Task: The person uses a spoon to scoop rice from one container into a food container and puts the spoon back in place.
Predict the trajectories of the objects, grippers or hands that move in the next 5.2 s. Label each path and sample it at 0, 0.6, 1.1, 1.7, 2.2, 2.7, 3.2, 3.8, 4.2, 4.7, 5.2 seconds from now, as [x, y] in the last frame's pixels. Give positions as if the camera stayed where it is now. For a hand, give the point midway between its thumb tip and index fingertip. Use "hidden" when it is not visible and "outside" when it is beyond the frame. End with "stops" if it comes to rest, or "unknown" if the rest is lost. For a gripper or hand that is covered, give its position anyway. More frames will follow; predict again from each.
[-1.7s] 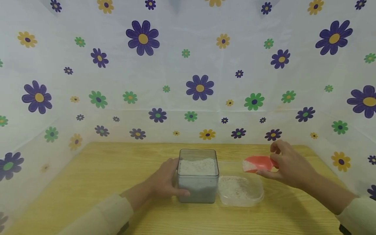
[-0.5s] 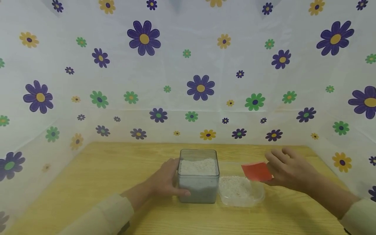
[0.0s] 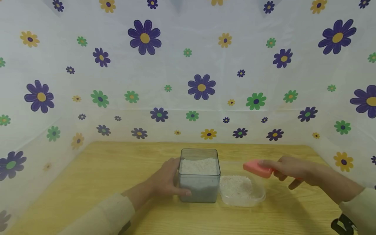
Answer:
red plastic scoop: [258, 168] [250, 158] [223, 153] [208, 163] [203, 171] [199, 171] [197, 169] [198, 168] [198, 167] [202, 166] [204, 159]
right hand: [258, 167] [248, 164] [226, 155] [212, 160] [206, 163] [202, 164] [198, 167] [201, 166] [202, 163] [205, 158] [209, 155]

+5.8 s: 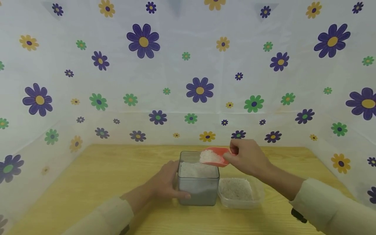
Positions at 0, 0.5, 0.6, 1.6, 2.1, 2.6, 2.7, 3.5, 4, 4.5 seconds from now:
red plastic scoop: [216, 156] [241, 155] [247, 159] [266, 180] [264, 178] [245, 173] [243, 173] [242, 175] [238, 165] [232, 154]
right hand: [224, 154] [248, 155] [254, 158] [268, 172] [265, 171] [248, 168] [245, 167] [242, 169] [239, 166] [233, 154]

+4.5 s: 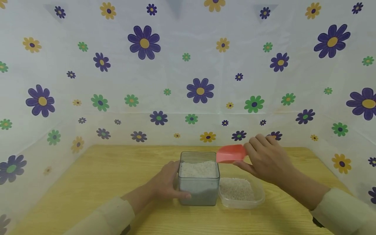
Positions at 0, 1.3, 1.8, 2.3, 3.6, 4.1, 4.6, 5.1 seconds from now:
red plastic scoop: [232, 154] [202, 164] [199, 166] [197, 166] [194, 165] [196, 163] [197, 160] [200, 158]
right hand: [233, 154] [198, 163] [196, 166] [193, 165] [195, 165] [196, 162] [199, 161] [202, 160]

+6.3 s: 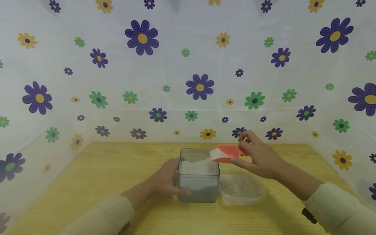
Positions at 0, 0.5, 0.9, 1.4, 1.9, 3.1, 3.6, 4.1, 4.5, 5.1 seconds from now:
red plastic scoop: [227, 153] [246, 156] [253, 168] [259, 167] [264, 168] [235, 153] [211, 159] [204, 159] [202, 162] [197, 167]
right hand: [227, 156] [245, 158] [249, 168] [255, 168] [260, 168] [235, 156] [214, 160] [204, 157] [199, 158] [196, 165]

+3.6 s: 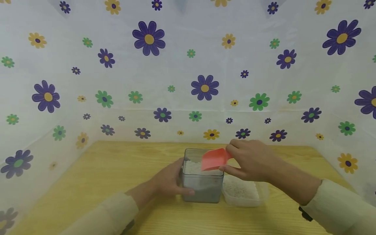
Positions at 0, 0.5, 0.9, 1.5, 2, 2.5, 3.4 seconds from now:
red plastic scoop: [215, 159] [208, 159] [207, 162] [202, 167] [199, 165] [200, 162] [207, 155]
right hand: [218, 160] [209, 157] [203, 158] [200, 165] [199, 164] [201, 161] [209, 156]

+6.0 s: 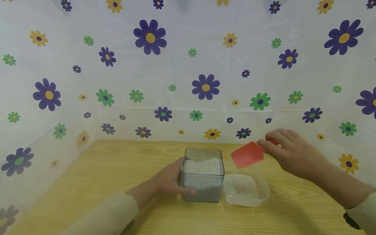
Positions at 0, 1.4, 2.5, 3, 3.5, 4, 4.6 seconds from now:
red plastic scoop: [248, 155] [215, 167] [215, 171] [215, 171] [213, 171] stops
right hand: [250, 145] [209, 153] [214, 155] [219, 157] [218, 160] [218, 159] [208, 158]

